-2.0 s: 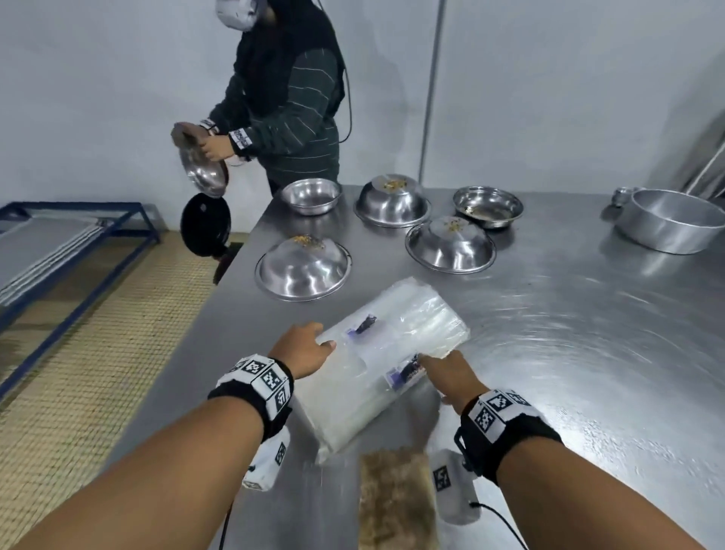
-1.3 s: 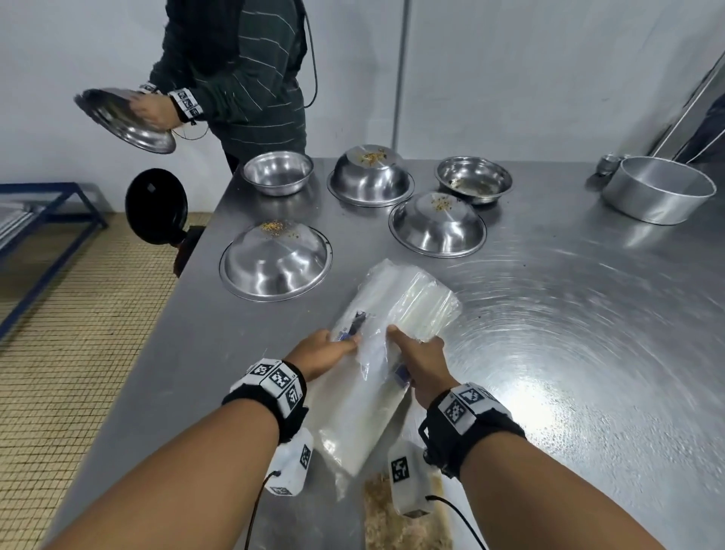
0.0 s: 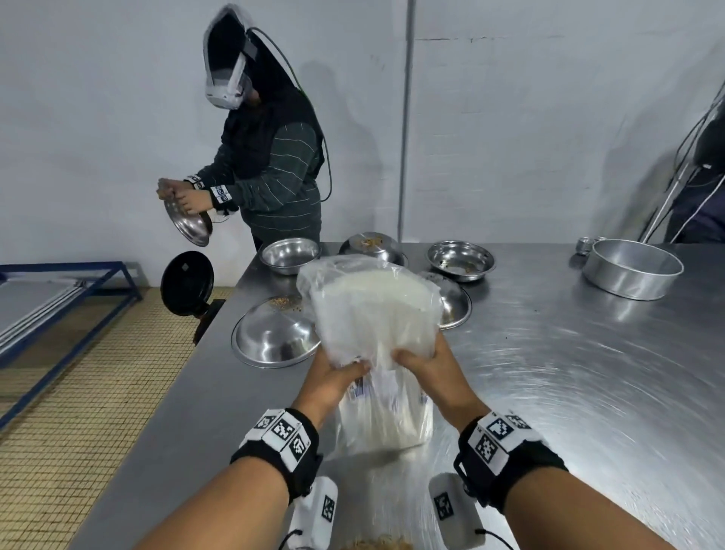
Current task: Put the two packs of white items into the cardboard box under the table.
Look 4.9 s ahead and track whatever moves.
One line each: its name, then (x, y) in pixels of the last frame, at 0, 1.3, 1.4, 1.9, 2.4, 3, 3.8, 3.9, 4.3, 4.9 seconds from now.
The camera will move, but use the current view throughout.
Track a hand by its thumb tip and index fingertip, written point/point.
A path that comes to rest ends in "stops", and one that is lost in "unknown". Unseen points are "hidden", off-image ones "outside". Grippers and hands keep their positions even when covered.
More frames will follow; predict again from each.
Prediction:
clear plastic packs of white items: (377, 352) (379, 364) (378, 364) (376, 367) (375, 363) (376, 359) (383, 378) (378, 376) (350, 439) outside
left hand: (374, 366)/(359, 335) (345, 275)/(338, 285) (353, 280)/(324, 287) (339, 282)/(361, 283) (322, 267)/(339, 276) (342, 313)/(318, 287) (352, 322)/(340, 309) (345, 321)/(335, 309) (304, 345)/(287, 322) outside
right hand: (394, 351)/(409, 318) (423, 269)/(424, 273) (413, 272)/(430, 276) (387, 276)/(385, 266) (403, 274)/(407, 266) (388, 320)/(414, 288) (401, 327)/(406, 313) (398, 323)/(401, 309) (376, 352)/(379, 326) outside

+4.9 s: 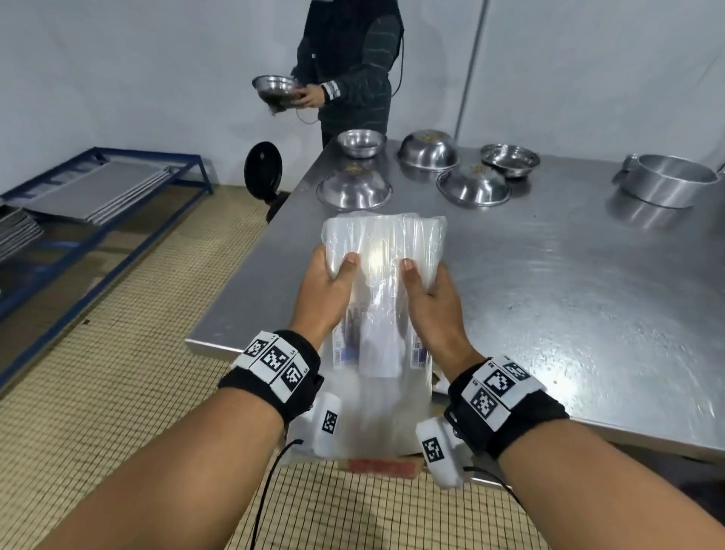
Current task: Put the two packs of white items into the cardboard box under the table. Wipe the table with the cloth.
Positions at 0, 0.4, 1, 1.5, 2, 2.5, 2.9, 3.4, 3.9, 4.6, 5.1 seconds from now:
clear plastic packs of white items: (381, 331) (367, 435) (370, 476) (380, 429) (386, 398) (389, 394) (388, 403) (382, 411) (382, 412) (382, 435) (382, 435)
left hand: (353, 252)/(349, 243) (334, 371)/(327, 357) (348, 427)/(340, 412) (367, 380)/(352, 366) (380, 350)/(374, 339) (382, 351)/(372, 337) (381, 363)/(368, 353) (381, 374)/(371, 369) (380, 397)/(371, 398) (383, 413)/(377, 409) (384, 353)/(382, 342)
right hand: (405, 257)/(406, 260) (382, 373)/(385, 363) (384, 427)/(388, 419) (396, 383)/(405, 379) (407, 360)/(414, 351) (405, 356)/(412, 354) (406, 367)/(415, 371) (396, 378)/(403, 373) (390, 394)/(394, 390) (394, 413)/(402, 411) (418, 348)/(420, 342)

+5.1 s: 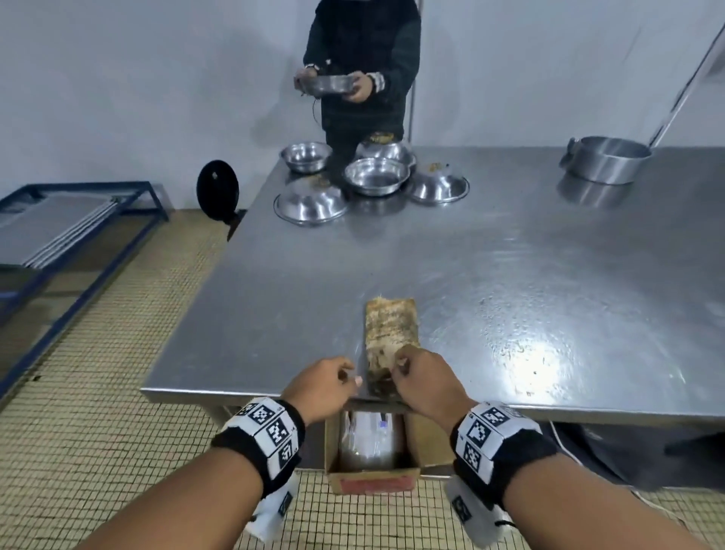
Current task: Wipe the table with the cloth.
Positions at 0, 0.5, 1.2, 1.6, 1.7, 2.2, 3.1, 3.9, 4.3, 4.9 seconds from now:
folded brown cloth: (391, 344) (391, 344) (396, 360) (458, 362) (488, 350) (450, 342) (598, 357) (580, 393) outside (652, 335)
left hand: (359, 371)/(356, 359) (352, 335)/(339, 312) (352, 336)/(343, 313) (356, 334)/(349, 311) (356, 335)/(349, 311) (357, 335)/(350, 312) (455, 334)/(444, 310) (456, 336)/(445, 313) (479, 326)/(457, 304) (475, 324)/(456, 303)
right hand: (393, 361)/(395, 353) (375, 326)/(387, 299) (376, 345)/(385, 315) (442, 342)/(452, 313) (466, 331)/(476, 305) (429, 331)/(436, 303) (578, 333)/(580, 311) (562, 376)/(556, 344) (717, 360)/(707, 338) (630, 314)/(632, 293)

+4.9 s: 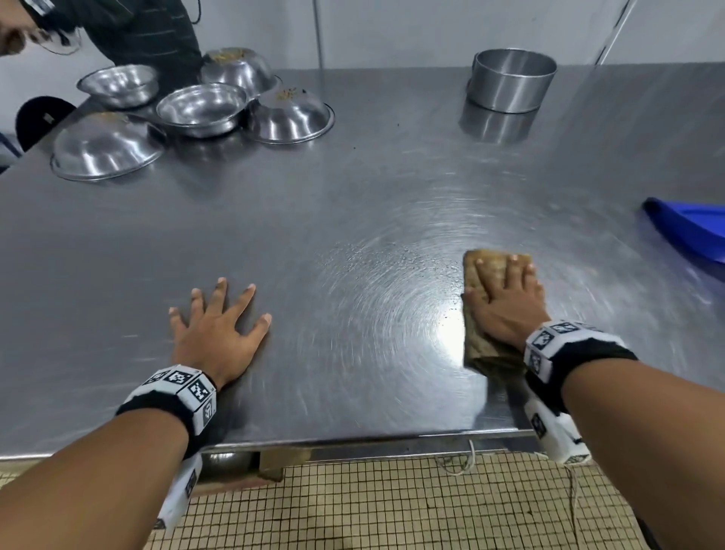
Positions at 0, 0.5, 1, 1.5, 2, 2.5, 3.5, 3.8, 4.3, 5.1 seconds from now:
folded brown cloth: (498, 311) (476, 389) (628, 335) (581, 317) (581, 374) (650, 311) (575, 327) (561, 273) (438, 235) (503, 256)
left hand: (265, 315)/(249, 285) (324, 319)/(310, 287) (385, 311)/(369, 277) (388, 311)/(371, 276) (407, 316)/(387, 280) (450, 291)/(433, 258) (380, 259)/(359, 229) (355, 261)/(342, 229) (358, 250)/(345, 220) (276, 246)/(262, 221)
right hand: (466, 287)/(479, 257) (459, 374)/(456, 326) (608, 303)/(612, 278) (553, 296)/(562, 267) (561, 358)/(554, 315) (625, 281)/(629, 257) (557, 296)/(550, 271) (541, 244)/(554, 227) (414, 220)/(422, 197) (481, 231)/(487, 213)

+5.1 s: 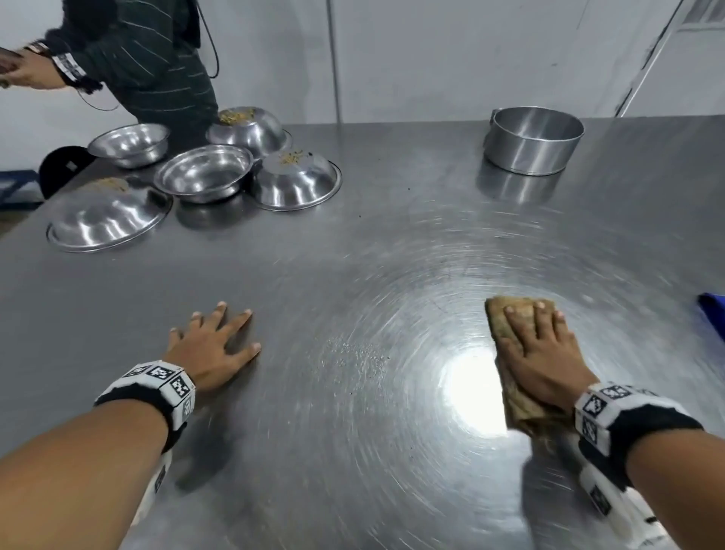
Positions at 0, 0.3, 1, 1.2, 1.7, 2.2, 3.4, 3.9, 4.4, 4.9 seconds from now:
folded brown cloth: (527, 364) (473, 319) (355, 422) (407, 435) (377, 347) (318, 476) (383, 433) outside (526, 513) (400, 515)
left hand: (262, 344)/(251, 308) (261, 336)/(251, 303) (256, 342)/(250, 308) (244, 370)/(242, 331) (241, 383)/(240, 343) (237, 390)/(237, 350) (264, 468)/(260, 409) (264, 469)/(260, 416) (267, 491)/(259, 433) (270, 491)/(260, 434)
right hand: (499, 333)/(507, 306) (444, 297)/(462, 272) (333, 411)/(329, 365) (381, 409)/(389, 361) (349, 328)/(363, 296) (289, 475)/(280, 420) (349, 419)/(361, 371) outside/(370, 537) (485, 476)/(509, 421) (361, 495)/(378, 428)

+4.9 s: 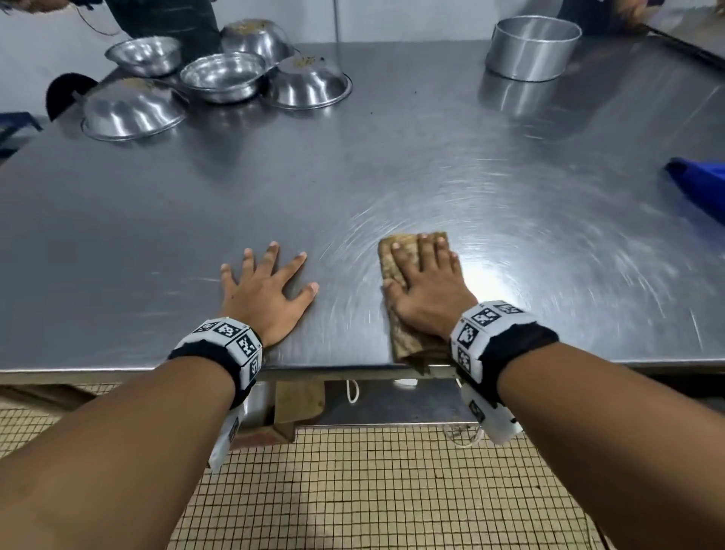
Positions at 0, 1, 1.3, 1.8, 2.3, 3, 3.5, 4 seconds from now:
folded brown cloth: (417, 298) (334, 334) (272, 352) (336, 364) (320, 347) (341, 369) (367, 355) (318, 368)
left hand: (314, 284)/(301, 253) (204, 312)/(199, 278) (205, 312)/(199, 277) (237, 317)/(240, 281) (252, 313)/(254, 276) (250, 313)/(251, 279) (267, 309)/(266, 275) (268, 310)/(267, 277)
right hand: (387, 280)/(398, 241) (298, 303)/(317, 265) (234, 336)/(246, 292) (306, 351)/(326, 304) (284, 314)/(307, 272) (316, 362)/(328, 315) (328, 330)/(353, 283) (283, 371)/(302, 311)

